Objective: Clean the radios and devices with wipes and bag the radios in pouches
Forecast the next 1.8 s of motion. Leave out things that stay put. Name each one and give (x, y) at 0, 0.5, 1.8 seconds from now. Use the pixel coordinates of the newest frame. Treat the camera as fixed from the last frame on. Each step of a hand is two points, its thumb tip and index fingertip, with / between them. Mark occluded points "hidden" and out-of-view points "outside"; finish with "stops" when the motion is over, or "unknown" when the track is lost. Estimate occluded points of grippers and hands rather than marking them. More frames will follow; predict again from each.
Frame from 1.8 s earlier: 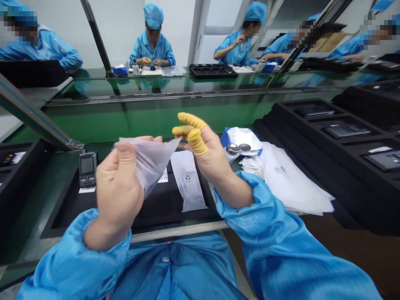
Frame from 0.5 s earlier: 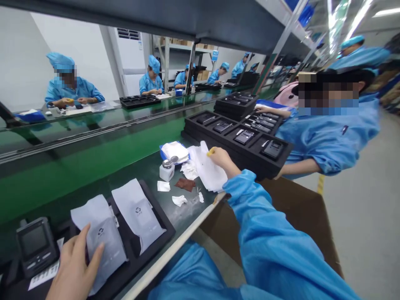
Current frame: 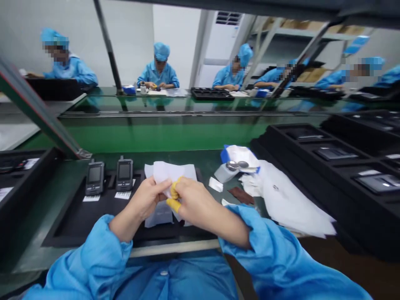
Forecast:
white pouch: (169, 176) (102, 232) (119, 215)
black handheld radio: (124, 174) (124, 174) (146, 151)
left hand: (174, 177)/(176, 179) (114, 192)/(113, 201) (126, 188)/(127, 189)
right hand: (171, 203)/(175, 202) (130, 155)/(133, 156) (149, 116)/(152, 125)

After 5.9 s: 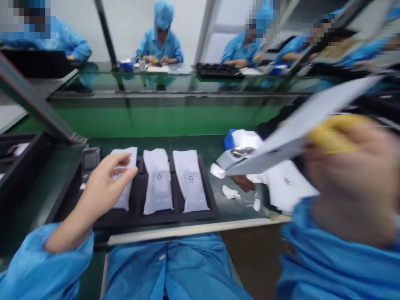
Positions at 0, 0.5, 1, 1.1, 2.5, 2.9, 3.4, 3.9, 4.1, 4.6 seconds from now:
white pouch: (300, 129) (204, 185) (208, 171) (211, 172) (79, 188) (73, 214) (63, 212) (70, 211) (73, 213) (81, 201)
black handheld radio: (91, 162) (91, 162) (91, 162) (91, 162) (91, 162) (91, 162) (92, 162) (60, 138) (62, 156) (65, 167)
right hand: (275, 139)/(272, 140) (191, 183)/(202, 169) (214, 169)/(220, 147) (222, 168)/(227, 149) (161, 145)/(159, 124) (76, 198)/(87, 170) (87, 151)/(88, 153) (61, 93)/(63, 104) (58, 117)/(64, 129) (53, 152)/(58, 155)

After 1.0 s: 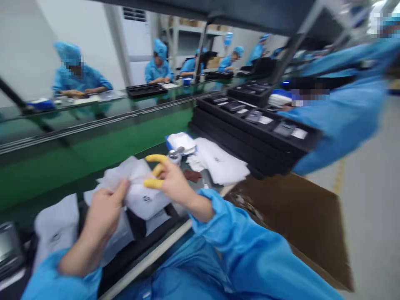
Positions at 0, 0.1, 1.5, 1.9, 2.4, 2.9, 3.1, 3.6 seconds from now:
white pouch: (139, 187) (141, 188) outside outside outside outside outside outside
black handheld radio: (9, 248) (9, 248) (9, 248) (9, 248) outside outside outside outside
left hand: (126, 178)/(128, 187) (127, 178)/(132, 186) outside outside outside outside outside outside
right hand: (136, 186)/(144, 162) (142, 181)/(150, 161) (78, 187)/(75, 164) outside outside outside outside outside

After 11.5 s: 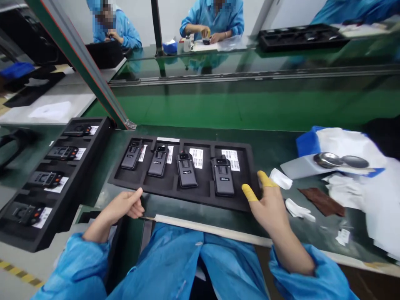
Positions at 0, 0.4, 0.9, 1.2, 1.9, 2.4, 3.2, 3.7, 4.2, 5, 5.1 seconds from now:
black handheld radio: (186, 171) (186, 171) (189, 166) (193, 168) (192, 157) (202, 164) (194, 157) (197, 159) (199, 164) (203, 161) (203, 166)
black handheld radio: (223, 176) (223, 176) (222, 172) (220, 174) (218, 171) (217, 170) (240, 166) (241, 171) (241, 175) (240, 170) (241, 170)
left hand: (147, 186)/(140, 201) (180, 175)/(179, 170) (198, 174)/(181, 147) (198, 168)/(187, 157) (197, 161)/(195, 155) (211, 173)/(205, 161) (201, 164)/(193, 149) (206, 175)/(193, 154) (199, 174)/(191, 158) (213, 176)/(200, 155) (211, 175)/(199, 154)
right hand: (245, 183)/(259, 172) (237, 183)/(246, 178) (223, 183)/(231, 172) (220, 183)/(227, 167) (218, 184)/(224, 169) (212, 179)/(221, 164) (249, 167)/(238, 163) (246, 171)/(238, 168) stops

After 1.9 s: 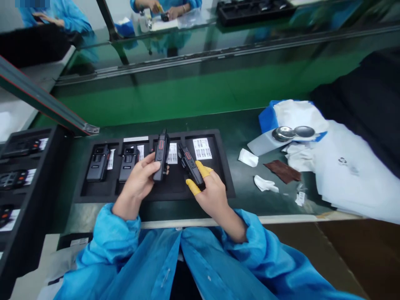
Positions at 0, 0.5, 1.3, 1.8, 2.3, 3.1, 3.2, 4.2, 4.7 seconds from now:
black handheld radio: (161, 156) (171, 162) (162, 156) (166, 157) (169, 162) (170, 158) (172, 163) (171, 139) (173, 139)
black handheld radio: (190, 164) (189, 162) (208, 156) (210, 160) (211, 164) (210, 159) (211, 159) (213, 151) (207, 153)
left hand: (161, 161)/(163, 153) (176, 172)/(173, 158) (165, 165)/(159, 148) (175, 173)/(160, 153) (169, 172)/(159, 158) (179, 174)/(167, 153) (178, 173)/(166, 152) (177, 147)/(172, 135) (202, 162)/(187, 137)
right hand: (190, 178)/(195, 161) (185, 174)/(192, 156) (215, 156)/(205, 153) (214, 160)/(205, 159) (211, 161)/(205, 160) (213, 162)/(205, 158) (213, 162)/(205, 157) (215, 152)/(211, 149) (211, 154)/(206, 152)

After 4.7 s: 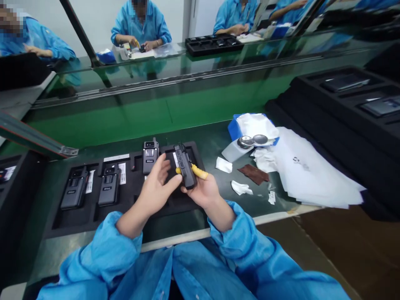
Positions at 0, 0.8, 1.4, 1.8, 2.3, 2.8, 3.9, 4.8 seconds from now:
black handheld radio: (185, 166) (180, 175) stops
left hand: (178, 176)/(164, 153) (189, 185)/(182, 169) (187, 189)/(182, 172) (187, 190)/(181, 171) (186, 190)/(182, 171) (185, 188)/(182, 172) (184, 187)/(184, 169) (184, 185)/(182, 171)
right hand: (188, 167)/(183, 165) (184, 176)/(178, 166) (186, 176)/(177, 171) (185, 177)/(177, 169) (187, 177)/(178, 171) (185, 177)/(177, 170) (185, 176)/(179, 171) (185, 177)/(179, 175)

